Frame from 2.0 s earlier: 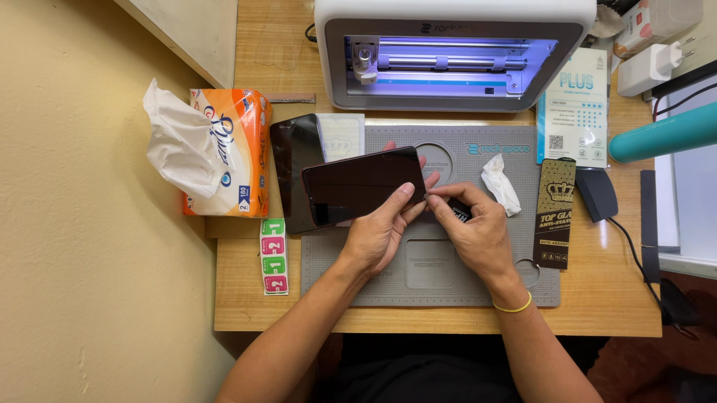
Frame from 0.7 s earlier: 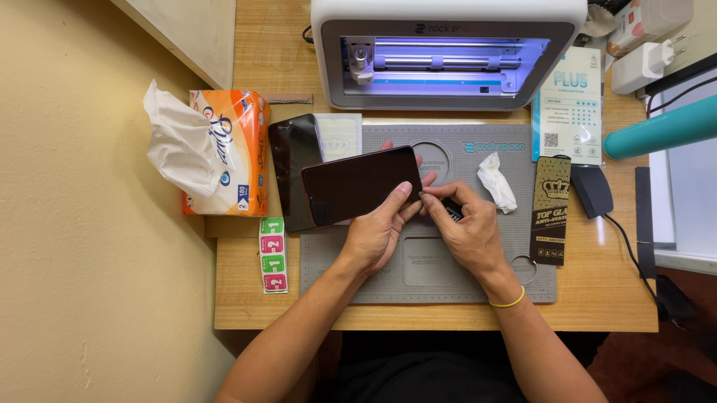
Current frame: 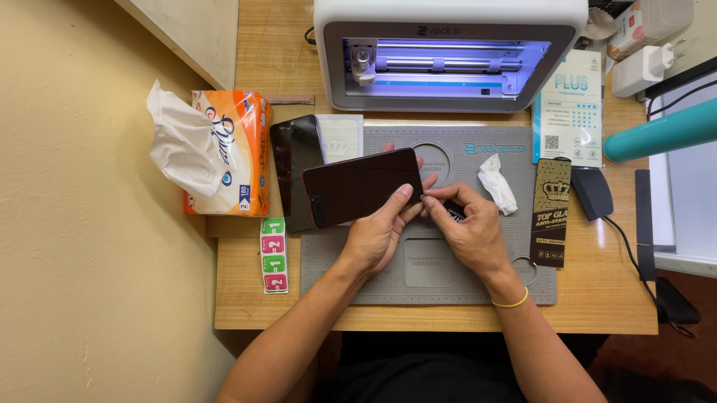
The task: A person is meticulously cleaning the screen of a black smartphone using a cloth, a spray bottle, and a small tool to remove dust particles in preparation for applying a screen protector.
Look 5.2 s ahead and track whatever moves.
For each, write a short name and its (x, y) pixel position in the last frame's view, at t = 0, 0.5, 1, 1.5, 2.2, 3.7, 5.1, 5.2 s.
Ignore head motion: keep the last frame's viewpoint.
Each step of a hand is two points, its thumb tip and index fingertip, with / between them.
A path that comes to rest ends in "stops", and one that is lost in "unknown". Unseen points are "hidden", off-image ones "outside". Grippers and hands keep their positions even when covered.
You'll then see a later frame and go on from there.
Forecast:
small black-handled scraper tool: (453, 209) (452, 209) (450, 209) (452, 205) (456, 184) (437, 208) stops
right hand: (425, 206)/(425, 199) (426, 205)/(425, 198) (425, 204)/(424, 198) (428, 201)/(429, 194) (410, 203)/(422, 213) (423, 209)/(426, 198) (418, 217)/(421, 210) (422, 210)/(424, 202)

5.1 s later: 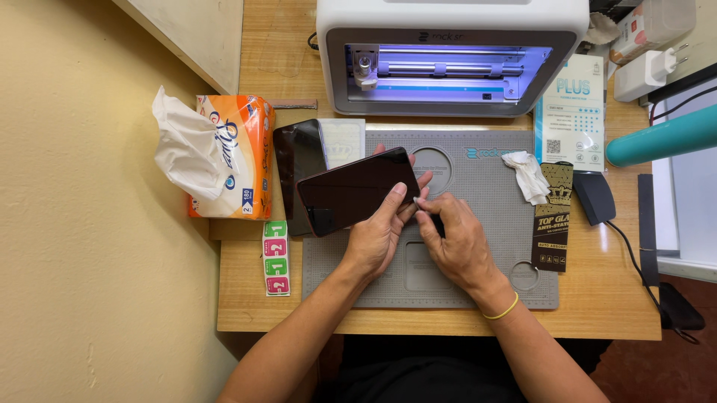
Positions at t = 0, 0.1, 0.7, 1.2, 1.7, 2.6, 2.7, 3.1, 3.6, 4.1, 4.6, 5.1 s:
black smartphone: (358, 191) (358, 191) (360, 190) (360, 192) (365, 193) (365, 193) (366, 194) (373, 193) (386, 206) (398, 220) (407, 234) (409, 237)
small black-handled scraper tool: (435, 218) (439, 216) (438, 218) (455, 211) (473, 205) stops
left hand: (404, 195)/(381, 153) (404, 194)/(381, 153) (405, 195)/(382, 153) (406, 196)/(387, 152) (404, 194)/(400, 156) (403, 194)/(398, 154) (405, 197)/(400, 157) (412, 201)/(414, 162) (392, 193)/(387, 151) (414, 206)/(419, 184) (426, 220)/(427, 202) (434, 225)/(434, 210)
right hand: (419, 220)/(423, 214) (424, 213)/(426, 205) (420, 217)/(424, 208) (439, 206)/(443, 194) (422, 194)/(427, 221) (420, 199)/(419, 222) (428, 194)/(421, 227) (440, 197)/(429, 230) (429, 243)/(427, 236) (424, 201)/(441, 227) (436, 211)/(449, 182) (435, 201)/(440, 187)

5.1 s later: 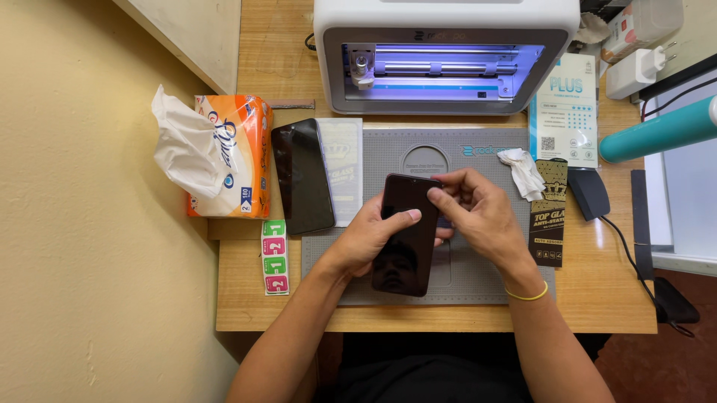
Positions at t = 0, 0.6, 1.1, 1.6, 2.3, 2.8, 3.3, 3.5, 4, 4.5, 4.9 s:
black smartphone: (407, 234) (400, 228) (402, 229) (403, 229) (400, 227) (386, 186) (409, 173) (404, 167) stops
small black-handled scraper tool: (469, 197) (470, 197) (467, 184) (463, 194) (460, 194) (456, 225) (489, 166) (468, 185) (450, 198) (445, 207) (440, 211)
left hand: (431, 222)/(430, 207) (415, 208)/(423, 198) (420, 209)/(423, 201) (420, 208)/(424, 200) (422, 204)/(422, 196) (364, 171)/(376, 144) (398, 188)/(400, 173) stops
right hand: (432, 199)/(436, 185) (455, 201)/(473, 190) (439, 189)/(442, 179) (439, 202)/(439, 193) (433, 202)/(435, 194) (421, 236)/(429, 232) (512, 148)/(483, 149) (453, 174)/(453, 181) (427, 196)/(433, 198) (423, 204)/(427, 206) (417, 209)/(421, 211)

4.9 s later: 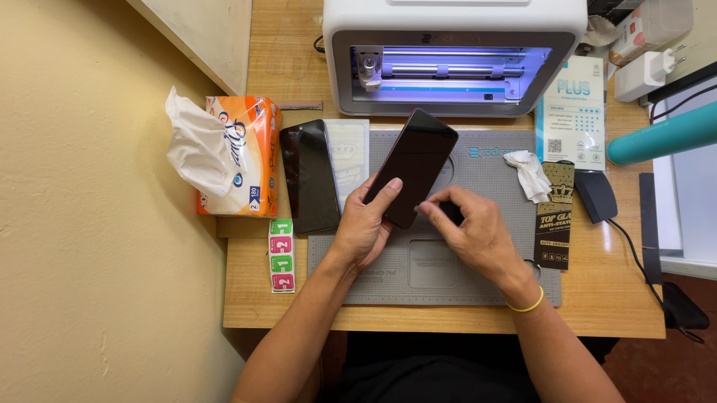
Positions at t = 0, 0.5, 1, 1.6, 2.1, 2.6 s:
black smartphone: (410, 168) (408, 167) (407, 166) (403, 159) (406, 152) (400, 155)
small black-handled scraper tool: (447, 212) (449, 207) (442, 216) (455, 219) (459, 197) (459, 197)
left hand: (404, 183)/(405, 168) (401, 183)/(401, 168) (399, 183)/(400, 168) (387, 180)/(392, 162) (383, 179)/(394, 155) (387, 184)/(390, 155)
right hand: (424, 209)/(427, 211) (427, 202)/(429, 205) (418, 214)/(422, 214) (431, 218)/(429, 220) (393, 247)/(398, 251) (416, 237)/(417, 239)

